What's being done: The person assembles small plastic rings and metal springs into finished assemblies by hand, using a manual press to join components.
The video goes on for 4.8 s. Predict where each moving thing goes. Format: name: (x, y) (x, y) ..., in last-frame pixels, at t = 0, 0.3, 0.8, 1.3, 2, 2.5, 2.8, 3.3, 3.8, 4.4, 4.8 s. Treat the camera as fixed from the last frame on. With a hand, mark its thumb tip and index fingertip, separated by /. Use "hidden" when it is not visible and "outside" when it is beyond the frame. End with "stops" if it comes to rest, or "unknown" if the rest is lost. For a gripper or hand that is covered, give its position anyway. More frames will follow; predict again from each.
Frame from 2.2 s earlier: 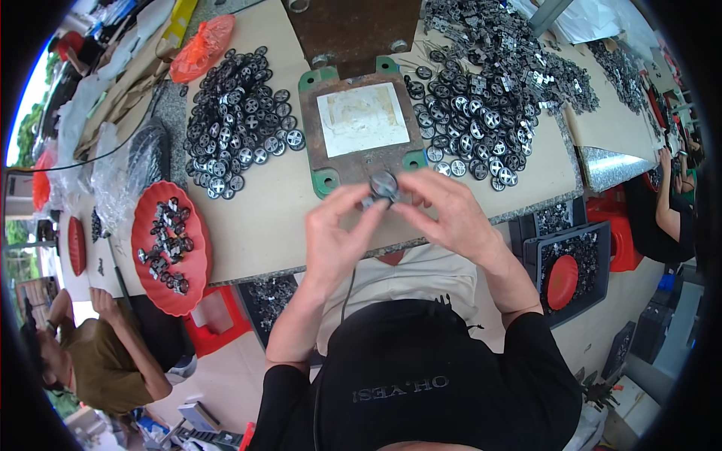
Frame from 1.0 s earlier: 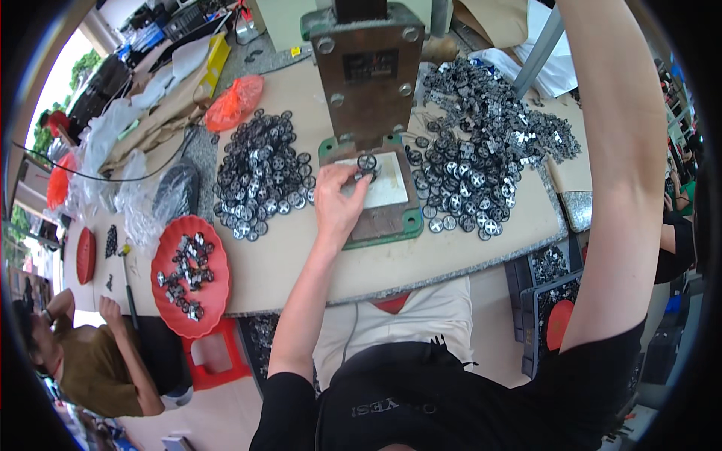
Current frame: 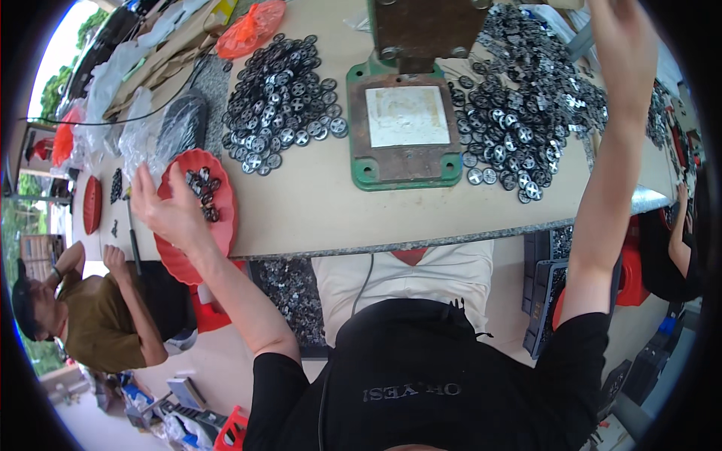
black and silver wheel: hidden (279, 163) (329, 187) (363, 213) (407, 220) (414, 226) (413, 225) (413, 226) (415, 229) (419, 223) (416, 222)
thin metal axle: hidden hidden hidden hidden (417, 197) (420, 220) (419, 224) (429, 224) (433, 220) stops
small grey chassis block: hidden hidden hidden hidden hidden hidden hidden hidden (529, 103) (468, 199) (462, 201)
black and silver wheel: (475, 176) (475, 176) (473, 198) stops
left hand: (174, 162)/(150, 161) (283, 163)/(270, 155) (329, 188)/(324, 181) (357, 210)/(370, 191) (396, 222)/(411, 198) (404, 230)/(416, 205) (407, 232)/(417, 203) (405, 229)/(417, 209) (405, 232)/(418, 209) (416, 229)/(424, 205) (414, 229)/(419, 205)
right hand: outside (511, 185)/(510, 177) (474, 200)/(481, 191) (481, 80)/(481, 76) (442, 198)/(436, 187) (430, 218)/(427, 213) (426, 227)/(426, 222) (476, 187)/(476, 173) (527, 109)/(537, 109) (477, 207)/(462, 189) (471, 209)/(458, 192)

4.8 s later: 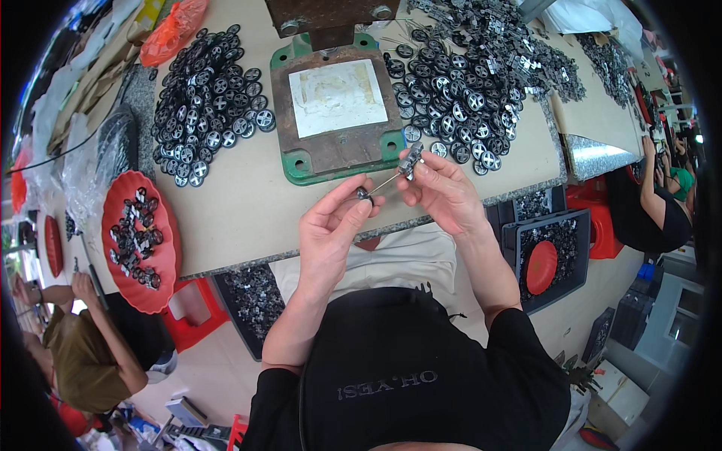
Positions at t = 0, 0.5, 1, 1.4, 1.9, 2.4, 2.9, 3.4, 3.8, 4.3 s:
black and silver wheel: (364, 196) (365, 199) (362, 199) (372, 201) (364, 200) (341, 198) (355, 198) (359, 201) (359, 204) (360, 209)
small grey chassis block: (411, 161) (415, 165) (412, 178) (395, 193) (385, 191) (360, 196) (374, 199) stops
black and silver wheel: (418, 160) (418, 160) (418, 160) (418, 160) (418, 160) (418, 160) (399, 181) (399, 187) (393, 184) (386, 180)
left hand: (364, 205)/(363, 177) (368, 208)/(364, 178) (365, 209)/(360, 177) (369, 210)/(369, 182) (365, 207)/(367, 184) (353, 203)/(353, 182) (366, 205)/(372, 192) (370, 205)/(373, 193) (375, 207)/(373, 191) (369, 207)/(367, 187)
right hand: (422, 168)/(403, 153) (410, 174)/(396, 160) (405, 187)/(392, 178) (395, 200)/(386, 190) (388, 196)/(385, 181) (404, 200)/(400, 185) (408, 190)/(388, 171) (408, 191)/(387, 174) (396, 192)/(386, 179) (391, 209)/(392, 197)

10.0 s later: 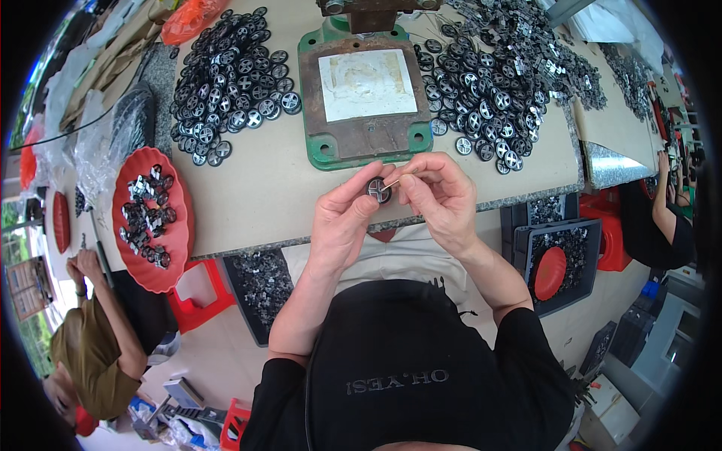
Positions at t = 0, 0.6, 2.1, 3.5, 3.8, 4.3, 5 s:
thin metal axle: (390, 185) (396, 193) (402, 183) (408, 180) (404, 183) (403, 189) (399, 194)
small grey chassis block: hidden hidden (471, 28) (440, 168) (438, 178) (436, 189) (425, 200)
left hand: (372, 201)/(376, 162) (380, 201)/(392, 168) (376, 192)/(387, 166) (390, 198)/(386, 167) (390, 199)/(384, 168) (389, 200)/(387, 173) (390, 207)/(388, 179)
right hand: (408, 183)/(405, 170) (408, 194)/(410, 184) (476, 35)/(471, 16) (436, 175)/(428, 161) (433, 182)/(430, 167) (428, 193)/(426, 179) (424, 197)/(422, 183)

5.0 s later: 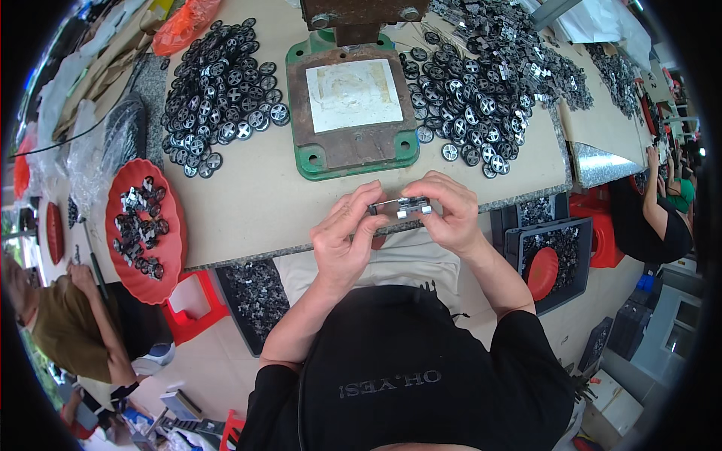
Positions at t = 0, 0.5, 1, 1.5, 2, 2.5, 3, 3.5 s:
black and silver wheel: (372, 210) (377, 207) (346, 188) (353, 194) (361, 196) stops
thin metal axle: (387, 202) hidden hidden hidden (397, 193) (401, 197) (402, 195) (399, 188)
small grey chassis block: (413, 206) (405, 203) (363, 193) (370, 198) (378, 198) (386, 201) (388, 200) (386, 194)
black and silver wheel: (450, 152) (450, 152) (449, 151) (443, 152) (429, 171) (411, 192) (411, 192) (406, 183)
left hand: (379, 214)/(375, 187) (386, 214)/(383, 190) (346, 197)/(354, 175) (361, 202)/(365, 181) (369, 203)/(372, 184) (379, 210)/(379, 188) (381, 208)/(379, 187) (383, 204)/(378, 183)
right hand: (411, 204)/(409, 190) (399, 209)/(396, 192) (460, 160)/(461, 142) (452, 160)/(446, 146) (437, 182)/(428, 155) (419, 201)/(401, 178) (420, 203)/(402, 179) (406, 193)/(398, 182)

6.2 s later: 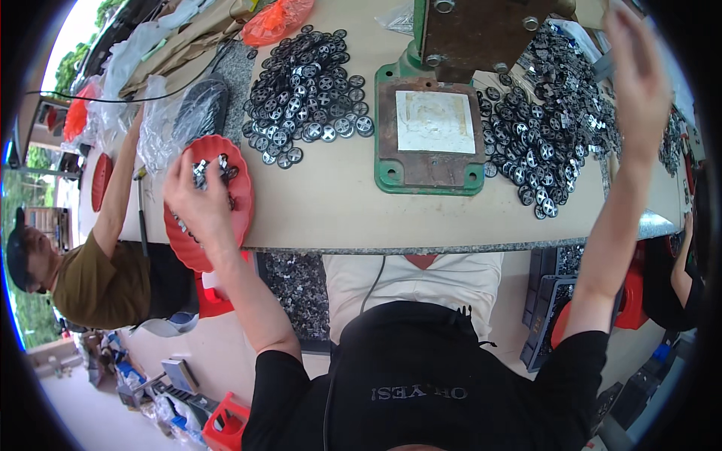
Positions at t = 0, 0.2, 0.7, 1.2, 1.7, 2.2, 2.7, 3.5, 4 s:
black and silver wheel: hidden hidden (329, 142) (415, 217) (426, 213) (435, 220) (434, 216) stops
left hand: (214, 159)/(195, 149) (308, 138)/(293, 121) (329, 152)/(327, 132) (411, 222)/(418, 200) (412, 216)/(427, 191) (424, 223)/(438, 200) (427, 219)/(436, 198) unknown
right hand: (613, 33)/(611, 10) (531, 137)/(529, 126) (494, 176)/(494, 160) (482, 75)/(482, 71) (489, 156)/(478, 148) (455, 214)/(451, 203) (462, 203)/(459, 191) (536, 85)/(537, 79) (524, 153)/(508, 140)

